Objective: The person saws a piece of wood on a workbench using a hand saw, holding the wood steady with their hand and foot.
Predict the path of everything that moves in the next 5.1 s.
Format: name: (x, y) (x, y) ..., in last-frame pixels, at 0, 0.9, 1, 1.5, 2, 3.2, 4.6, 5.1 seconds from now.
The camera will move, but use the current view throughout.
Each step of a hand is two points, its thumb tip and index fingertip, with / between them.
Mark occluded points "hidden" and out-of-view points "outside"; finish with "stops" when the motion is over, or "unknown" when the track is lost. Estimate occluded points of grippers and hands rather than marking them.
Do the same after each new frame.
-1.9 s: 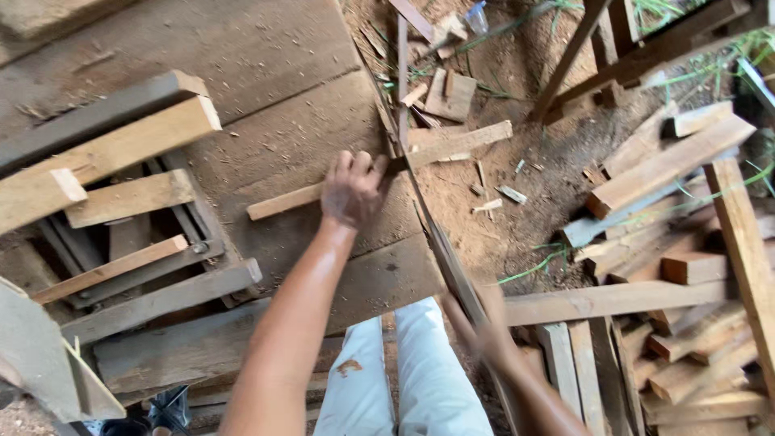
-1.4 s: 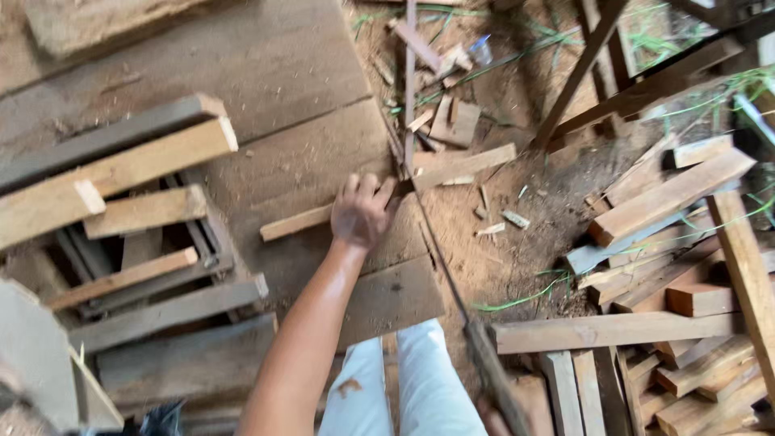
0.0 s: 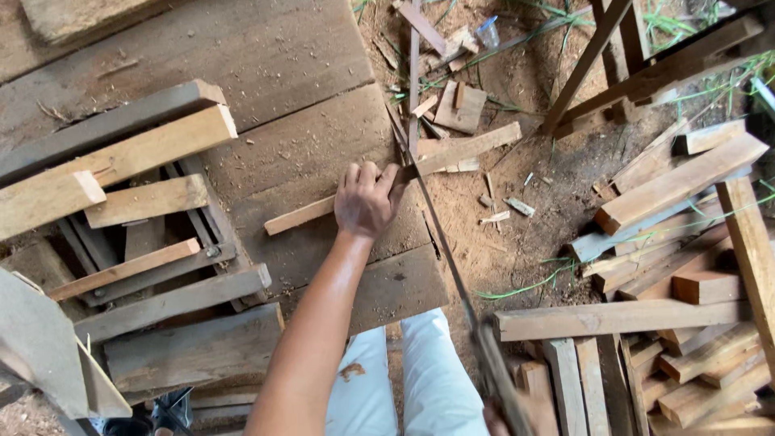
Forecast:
hand saw with wooden handle: (464, 297) (449, 265) (415, 184) (467, 312) (412, 116) (454, 239) (498, 212) (481, 219)
narrow wooden strip: (366, 193) (362, 191) (363, 195) (365, 190) (350, 199) (342, 203) (392, 193) (391, 291)
left hand: (406, 179)/(388, 171) (402, 180)/(385, 169) (402, 179)/(388, 172) (408, 174)/(391, 160) (403, 179)/(390, 174) (406, 181)/(390, 162) (359, 242)/(339, 227) (374, 297)/(354, 276)
right hand: (487, 397)/(486, 394) (477, 362)/(481, 363) (427, 258)/(436, 273) (496, 378)/(499, 392) (416, 185)/(409, 194) (469, 324)/(477, 333) (496, 312)/(494, 323) (487, 314)/(486, 307)

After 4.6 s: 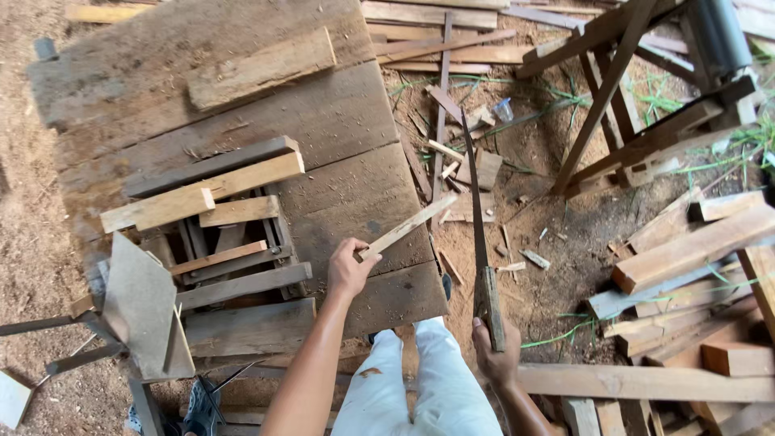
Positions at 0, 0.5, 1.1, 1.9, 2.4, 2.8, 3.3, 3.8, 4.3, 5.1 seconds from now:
hand saw with wooden handle: (481, 242) (469, 248) (408, 237) (383, 222) (530, 234) (446, 228) (438, 231) (443, 226) (428, 225) (435, 240)
narrow wooden strip: (406, 226) (392, 279) (419, 288) (362, 261) (381, 229) (387, 237) (393, 228) (412, 229) (416, 224) (413, 217)
left hand: (378, 261)/(365, 248) (379, 280)/(367, 264) (427, 289)/(418, 276) (403, 252)/(398, 236) (409, 225)/(412, 214) (416, 220)/(409, 216) (421, 216)/(415, 215) (421, 232)/(408, 230) (425, 215)/(412, 220) (421, 218)/(415, 219)
right hand: (479, 322)/(479, 333) (475, 329)/(475, 324) (445, 298)/(443, 301) (436, 324)/(429, 302) (526, 297)/(527, 306) (459, 286)/(472, 302) (444, 288)/(455, 304) (454, 290)/(461, 305) (427, 288)/(437, 304) (448, 305)/(458, 320)

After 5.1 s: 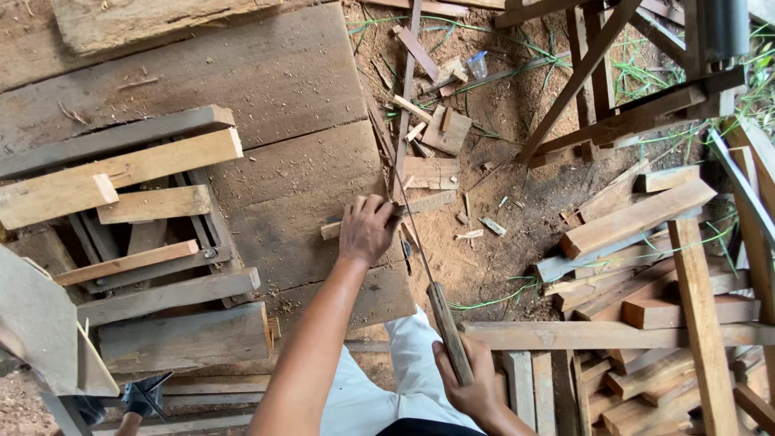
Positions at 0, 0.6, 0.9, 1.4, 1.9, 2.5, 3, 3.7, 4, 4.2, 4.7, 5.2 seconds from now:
hand saw with wooden handle: (423, 260) (418, 243) (400, 205) (420, 252) (441, 290) (448, 289) (435, 280) (436, 288) (406, 205) (444, 310) (434, 282) (412, 218)
right hand: (437, 345)/(448, 362) (433, 326)/(441, 340) (412, 269)/(417, 278) (440, 323)/(447, 333) (463, 365)/(460, 361) (478, 370)/(473, 368) (453, 362)/(462, 374) (467, 377)/(469, 360) (408, 259)/(413, 269) (464, 392)/(467, 381) (453, 373)/(463, 379) (422, 276)/(429, 284)

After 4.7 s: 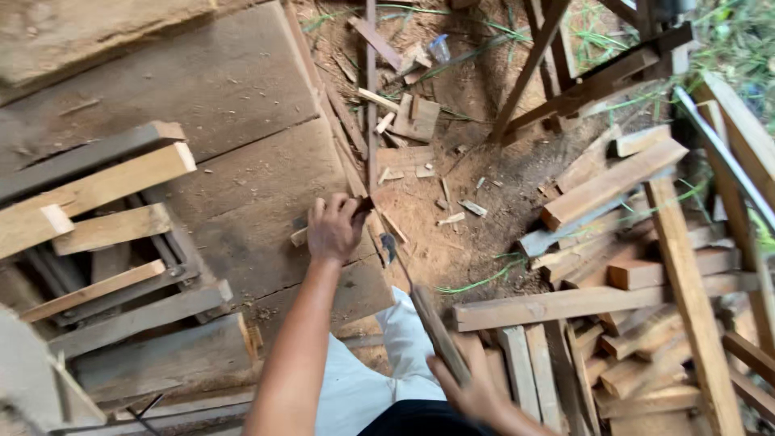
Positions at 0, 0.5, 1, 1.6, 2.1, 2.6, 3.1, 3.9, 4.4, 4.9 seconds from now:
hand saw with wooden handle: (406, 272) (377, 212) (404, 270) (373, 190) (426, 294) (398, 234) (388, 232) (401, 252) (360, 183) (398, 207)
narrow wooden strip: (352, 214) (354, 221) (353, 218) (354, 218) (355, 216) (352, 216) (348, 218) (339, 214) (336, 223) (327, 243)
left hand: (368, 209)/(356, 208) (372, 213)/(362, 207) (369, 210)/(353, 210) (368, 212)/(363, 205) (373, 226)/(360, 217) (371, 219)/(351, 206) (352, 191)/(348, 202) (341, 188)/(340, 204) (338, 185)/(338, 197) (344, 193)/(338, 202)
right hand: (431, 361)/(441, 365) (393, 268)/(401, 276) (431, 360)/(446, 370) (384, 248)/(387, 247) (453, 375)/(464, 381) (411, 308)/(423, 317) (400, 304)/(407, 312) (436, 333)/(440, 340) (369, 235)/(377, 244) (421, 281)/(427, 280)

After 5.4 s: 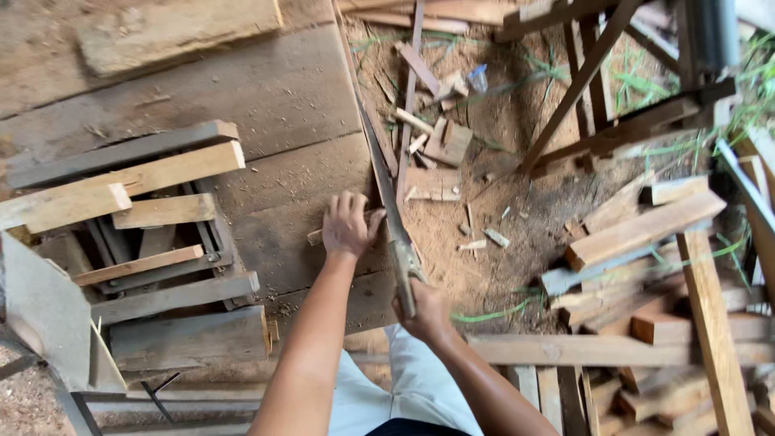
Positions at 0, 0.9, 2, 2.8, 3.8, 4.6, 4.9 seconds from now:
hand saw with wooden handle: (392, 218) (378, 218) (370, 175) (370, 175) (492, 247) (462, 261) (433, 252)
narrow wooden strip: (344, 228) (245, 395) (234, 353) stops
wide weathered wooden plank: (179, 31) (179, 31) outside (258, 301) (374, 303) (409, 284) (407, 272)
left hand: (376, 206)/(358, 207) (231, 366)/(228, 374) (283, 258)/(245, 240) (298, 301)/(270, 247) (360, 290)/(335, 244) (391, 286)/(374, 237) (388, 234)/(370, 223)
right hand: (398, 299)/(402, 295) (402, 314)/(398, 289) (224, 36)/outside (329, 280)/(283, 244) (522, 311)/(520, 308) (467, 268)/(474, 264) (435, 298)/(441, 296)

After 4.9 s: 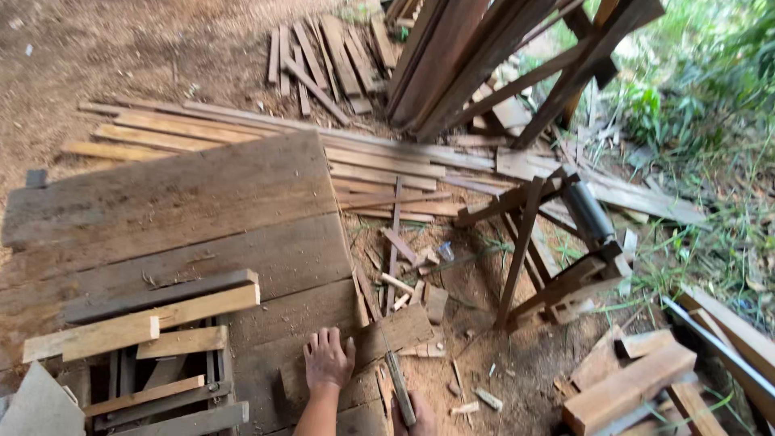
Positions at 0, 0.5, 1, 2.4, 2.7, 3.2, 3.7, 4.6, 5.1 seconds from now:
hand saw with wooden handle: (389, 351) (379, 342) (370, 335) (357, 352) (348, 318) (344, 302) (351, 343) (350, 295) (347, 318)
wide weathered wooden plank: (357, 352) (347, 340) (347, 329) (346, 323) (348, 322) (345, 323) (344, 319) (346, 316) (339, 320)
left hand: (350, 342)/(335, 335) (344, 325)/(332, 327) (350, 325)/(329, 328) (348, 323)/(327, 331) (348, 326)/(328, 329) (324, 326)/(324, 317) (345, 322)/(324, 328) (338, 334)/(324, 323) (345, 316)/(321, 325)
right hand: (392, 392)/(399, 392) (369, 404)/(372, 420) (371, 402)/(379, 422) (362, 428)/(368, 434) (345, 367)/(350, 374) (341, 341)/(346, 350) (354, 411)/(358, 413) (347, 341)/(351, 344) (352, 372)/(356, 383)

